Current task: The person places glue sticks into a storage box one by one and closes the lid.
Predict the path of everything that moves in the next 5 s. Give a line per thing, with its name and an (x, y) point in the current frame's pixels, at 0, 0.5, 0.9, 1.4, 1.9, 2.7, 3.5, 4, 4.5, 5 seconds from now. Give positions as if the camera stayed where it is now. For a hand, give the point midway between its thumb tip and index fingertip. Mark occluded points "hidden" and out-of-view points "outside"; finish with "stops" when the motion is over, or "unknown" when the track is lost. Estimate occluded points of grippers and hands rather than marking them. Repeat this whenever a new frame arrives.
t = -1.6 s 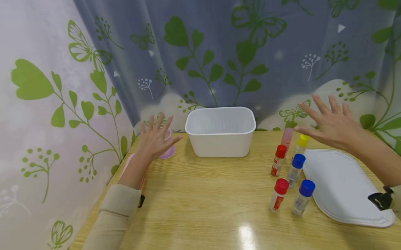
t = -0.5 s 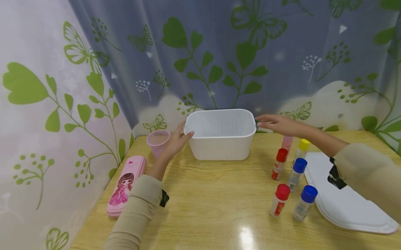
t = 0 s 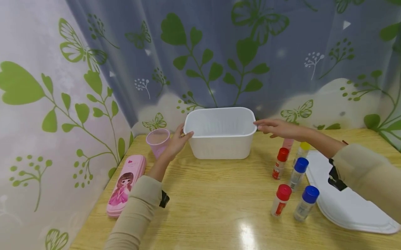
white plastic storage box: (220, 133) (222, 137) (223, 142) (223, 147) (223, 153) (223, 161) (222, 168) (222, 173) (222, 178) (222, 178)
left hand: (190, 127) (191, 130) (190, 135) (189, 141) (188, 145) (187, 154) (184, 162) (182, 168) (181, 173) (176, 161)
right hand: (255, 127) (256, 128) (258, 130) (258, 136) (260, 141) (263, 150) (262, 151) (262, 155) (263, 158) (266, 157)

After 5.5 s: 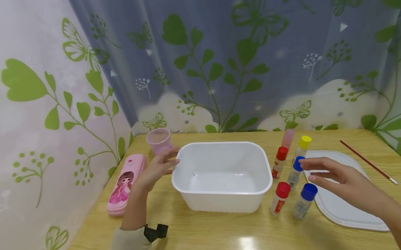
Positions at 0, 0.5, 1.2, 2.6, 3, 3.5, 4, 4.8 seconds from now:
blue-capped glue stick: (305, 201) (305, 201) (305, 201) (255, 150) (222, 157) (203, 168) (198, 173) (198, 180)
right hand: (299, 166) (304, 184) (302, 186) (253, 131) (217, 141) (197, 152) (193, 161) (194, 173)

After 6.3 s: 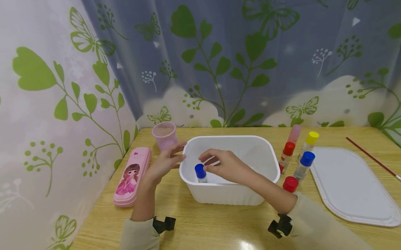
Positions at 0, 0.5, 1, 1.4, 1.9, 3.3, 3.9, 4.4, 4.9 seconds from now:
red-capped glue stick: (289, 186) (289, 186) (289, 186) (289, 193) (290, 192) (268, 148) (239, 154) (230, 163) (223, 169)
right hand: (202, 163) (251, 152) (288, 167) (284, 177) (289, 175) (270, 131) (238, 136) (227, 147) (221, 157)

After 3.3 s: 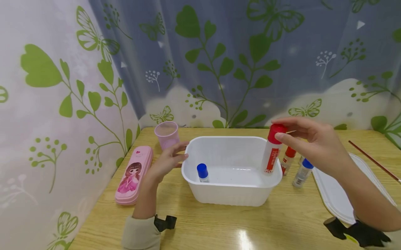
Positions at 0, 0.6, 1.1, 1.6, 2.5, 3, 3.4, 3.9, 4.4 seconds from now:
red-capped glue stick: (273, 149) (243, 154) (233, 163) (226, 169) (227, 174) stops
right hand: (273, 132) (241, 137) (230, 147) (223, 158) (223, 167) (223, 170) (223, 169) (231, 153) (290, 139)

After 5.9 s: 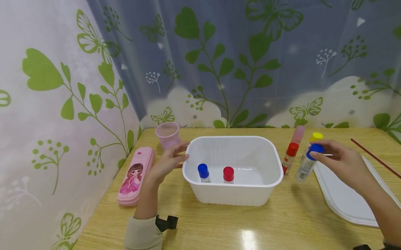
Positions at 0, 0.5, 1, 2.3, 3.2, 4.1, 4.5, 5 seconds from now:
blue-capped glue stick: (309, 162) (315, 144) (298, 136) (257, 168) (252, 175) stops
right hand: (307, 148) (313, 128) (297, 118) (253, 155) (247, 168) stops

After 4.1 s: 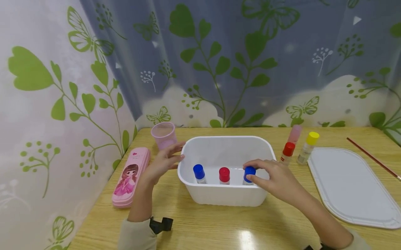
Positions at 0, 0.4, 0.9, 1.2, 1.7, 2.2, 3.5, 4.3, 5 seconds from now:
red-capped glue stick with red base: (286, 154) (286, 154) (286, 154) (286, 154) (286, 154) (286, 154) (286, 157) (288, 132) (248, 129)
right hand: (242, 170) (242, 171) (243, 171) (243, 171) (243, 171) (244, 170) (284, 144) (288, 116) (248, 110)

